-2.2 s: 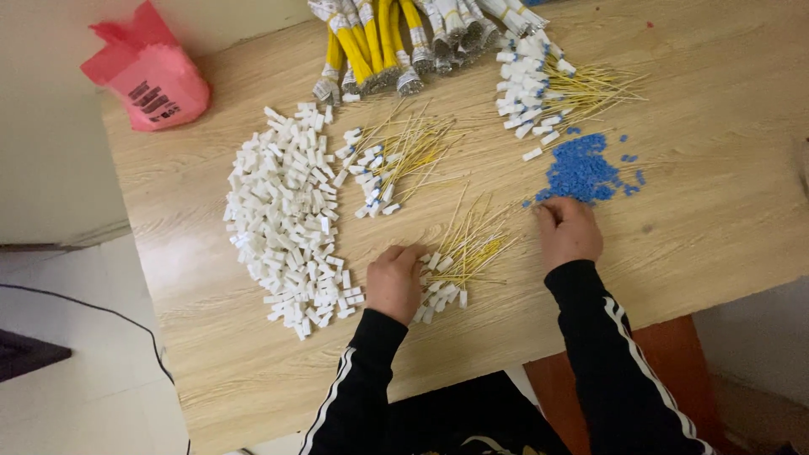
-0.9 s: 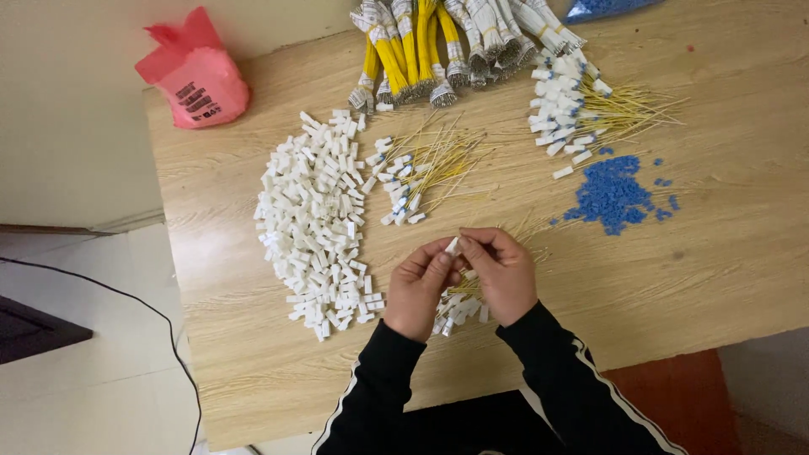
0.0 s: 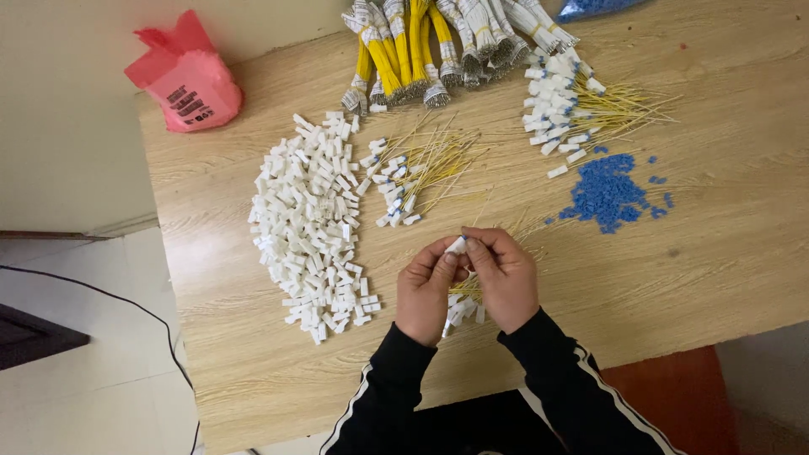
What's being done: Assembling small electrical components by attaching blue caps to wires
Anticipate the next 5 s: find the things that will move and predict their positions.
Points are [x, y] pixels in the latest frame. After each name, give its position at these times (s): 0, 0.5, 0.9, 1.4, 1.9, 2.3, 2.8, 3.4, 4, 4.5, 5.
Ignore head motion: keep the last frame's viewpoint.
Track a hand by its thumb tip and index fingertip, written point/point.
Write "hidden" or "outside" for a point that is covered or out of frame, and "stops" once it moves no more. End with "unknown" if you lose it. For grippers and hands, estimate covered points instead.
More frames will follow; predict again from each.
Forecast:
white connector with yellow wires: [456, 245] [455, 236] [415, 200] hidden hidden hidden hidden hidden hidden hidden hidden
white connector with yellow wires: hidden hidden [449, 264] [455, 263] [451, 255] [442, 235] [457, 246] [474, 255] [462, 254] [439, 200] [427, 203]
small blue cap: hidden hidden hidden hidden hidden [544, 239] [496, 248] [476, 249] [465, 252] [443, 199] [432, 199]
left hand: [454, 254]/[459, 239] [451, 243]/[455, 229] [422, 215]/[392, 189] [454, 273]/[448, 257] [451, 265]/[448, 252] [442, 242]/[442, 234] [454, 260]/[456, 248] [466, 266]/[465, 253] [460, 261]/[458, 252] [445, 212]/[442, 200] [453, 270]/[456, 252]
right hand: [474, 241]/[466, 232] [469, 239]/[462, 224] [549, 231]/[560, 222] [549, 224]/[559, 220] [561, 227]/[562, 232] [550, 242]/[540, 227] [500, 254]/[497, 246] [485, 248]/[481, 241] [472, 254]/[464, 244] [524, 251]/[534, 231] [564, 211]/[573, 201]

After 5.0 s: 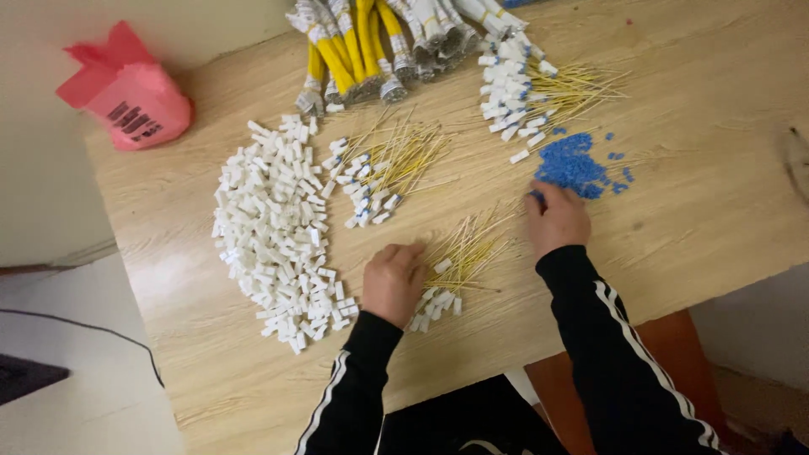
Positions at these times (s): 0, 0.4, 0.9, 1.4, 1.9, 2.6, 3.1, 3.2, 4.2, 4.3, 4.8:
white connector with yellow wires: [444, 265] [446, 265] [437, 252] [428, 245] [423, 241] [421, 241] [403, 209] [389, 204] hidden hidden hidden
small blue cap: hidden hidden [473, 240] [429, 235] [426, 235] [424, 237] [406, 207] [396, 202] hidden hidden hidden
left hand: [423, 268]/[424, 250] [447, 276]/[441, 262] [440, 259]/[436, 247] [419, 253]/[429, 236] [420, 251]/[425, 232] [419, 249]/[427, 232] [404, 220]/[408, 203] [396, 219]/[378, 188] [413, 269]/[404, 266] [414, 272]/[404, 267] [404, 266]/[397, 257]
right hand: [527, 198]/[535, 188] [536, 194]/[539, 191] [473, 247]/[473, 238] [434, 239]/[433, 229] [440, 241]/[424, 226] [435, 240]/[420, 229] [466, 213]/[461, 191] [501, 215]/[498, 197] [566, 221]/[575, 214] [566, 215]/[574, 213] [559, 211]/[556, 212]

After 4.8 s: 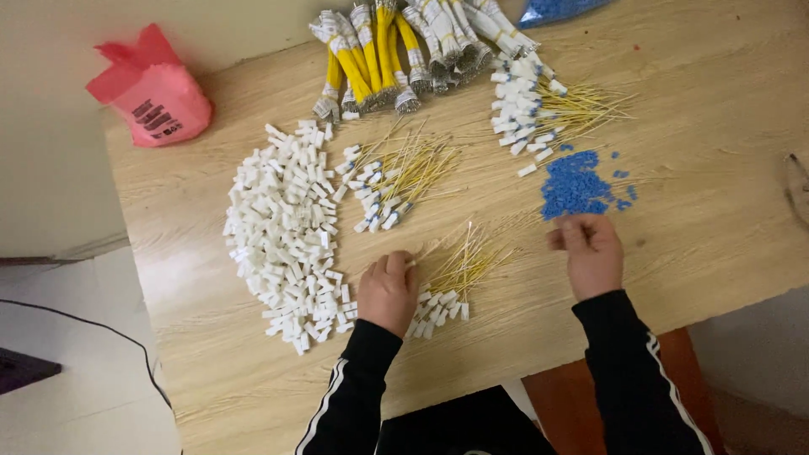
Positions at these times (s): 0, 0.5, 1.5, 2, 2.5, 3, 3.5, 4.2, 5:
white connector with yellow wires: [412, 263] [416, 255] [420, 251] [422, 251] [390, 207] hidden hidden hidden hidden
white connector with yellow wires: hidden hidden hidden hidden [398, 290] [398, 290] [395, 292] [369, 252] [418, 263]
small blue cap: hidden hidden hidden hidden hidden hidden hidden [444, 243] [453, 262]
left hand: [414, 270]/[408, 260] [410, 263]/[415, 244] [413, 258]/[418, 246] [416, 253]/[422, 241] [382, 219]/[380, 204] [394, 264]/[394, 248] [385, 296]/[391, 286] [361, 264]/[365, 257] [412, 273]/[412, 262]
right hand: [568, 222]/[566, 223] [433, 253]/[432, 243] [430, 252]/[422, 238] [434, 259]/[426, 243] [541, 233]/[549, 217] [571, 230]/[586, 226] [572, 226]/[566, 248] [450, 254]/[445, 243] [460, 255]/[456, 261]

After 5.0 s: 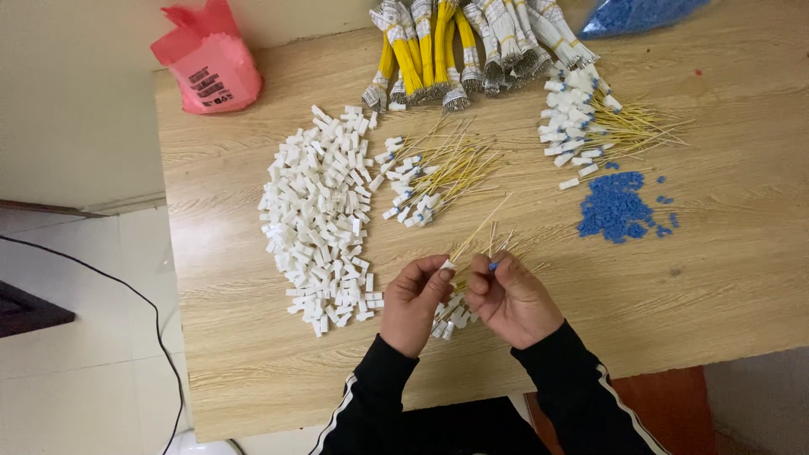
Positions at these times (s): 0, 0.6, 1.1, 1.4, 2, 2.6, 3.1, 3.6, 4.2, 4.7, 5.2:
white connector with yellow wires: [451, 262] [451, 263] [453, 266] [458, 272] [454, 264] [458, 269] [455, 260] [458, 257] [456, 254] [452, 240] hidden
small blue cap: [493, 265] [463, 263] [464, 261] [464, 263] [460, 261] [463, 264] [470, 258] [466, 254] [461, 249] [457, 237] hidden
left hand: [447, 271]/[447, 260] [454, 271]/[452, 259] [456, 275]/[453, 262] [463, 280]/[460, 264] [450, 272]/[452, 258] [457, 274]/[456, 263] [454, 266]/[454, 256] [459, 263]/[459, 250] [455, 260]/[456, 248] [450, 244]/[451, 236] [446, 253]/[441, 235]
right hand: [501, 259]/[497, 265] [466, 267]/[464, 259] [468, 267]/[467, 258] [470, 263]/[467, 258] [465, 268]/[453, 257] [467, 266]/[466, 261] [476, 260]/[470, 256] [469, 257]/[467, 248] [467, 253]/[459, 248] [462, 262]/[458, 235] [581, 243]/[590, 235]

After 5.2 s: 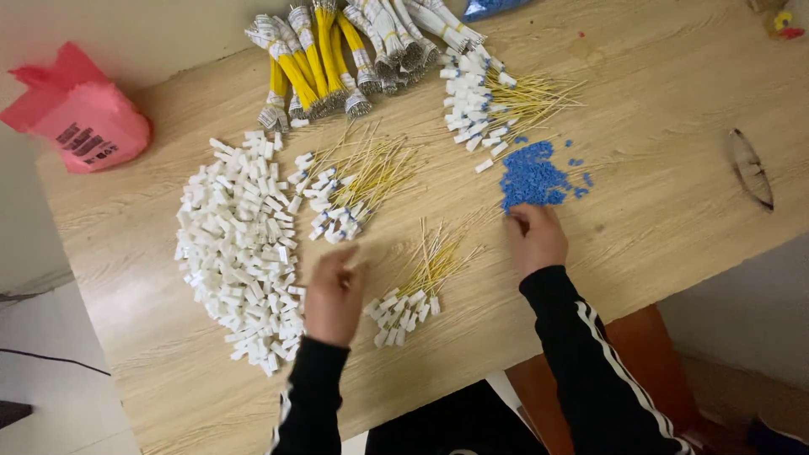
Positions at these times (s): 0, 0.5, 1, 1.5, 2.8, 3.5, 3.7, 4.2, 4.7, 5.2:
white connector with yellow wires: hidden hidden [395, 294] [373, 262] [382, 271] [366, 239] stops
white connector with yellow wires: hidden hidden hidden hidden hidden hidden hidden [407, 265] [384, 279] [386, 287]
left hand: [370, 266]/[361, 249] [374, 314]/[373, 298] [393, 306]/[386, 294] [363, 278]/[363, 260] [381, 282]/[374, 263] [379, 249]/[369, 230] [416, 281]/[410, 269] [427, 294]/[417, 282] [385, 295]/[386, 279] [390, 302]/[382, 282]
right hand: [507, 221]/[513, 212] [498, 228]/[506, 221] [496, 239]/[505, 235] [387, 271]/[390, 258] [383, 270]/[377, 263] [441, 247]/[441, 224] [528, 238]/[534, 224] [528, 224]/[529, 215] [511, 223]/[506, 204] [489, 216]/[491, 211]

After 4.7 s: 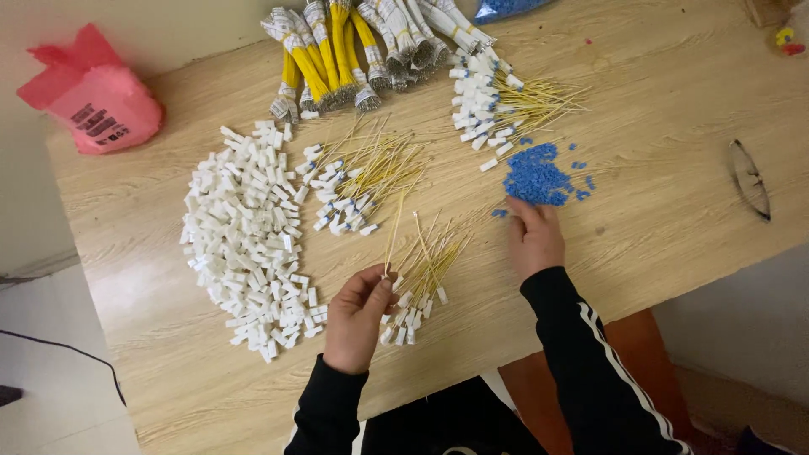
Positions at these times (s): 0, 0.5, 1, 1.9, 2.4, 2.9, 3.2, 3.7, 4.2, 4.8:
white connector with yellow wires: [387, 270] [388, 279] [385, 261] [394, 264] [392, 263] [397, 261] [375, 232] [352, 239] stops
small blue cap: hidden hidden [390, 251] [397, 257] [391, 257] [397, 258] [379, 230] [357, 234] stops
left hand: [388, 284]/[390, 268] [393, 291]/[385, 272] [398, 269]/[389, 251] [406, 274]/[396, 256] [398, 273]/[391, 253] [398, 266]/[394, 249] [382, 236]/[377, 228] [395, 290]/[386, 276] [369, 303]/[368, 290] [363, 299]/[365, 284]
right hand: [515, 222]/[510, 203] [493, 214]/[494, 210] [396, 251]/[389, 248] [403, 252]/[396, 253] [398, 266]/[391, 253] [403, 260]/[394, 254] [466, 231]/[465, 221] [500, 214]/[508, 205] [505, 212]/[508, 204] [514, 217]/[517, 210]

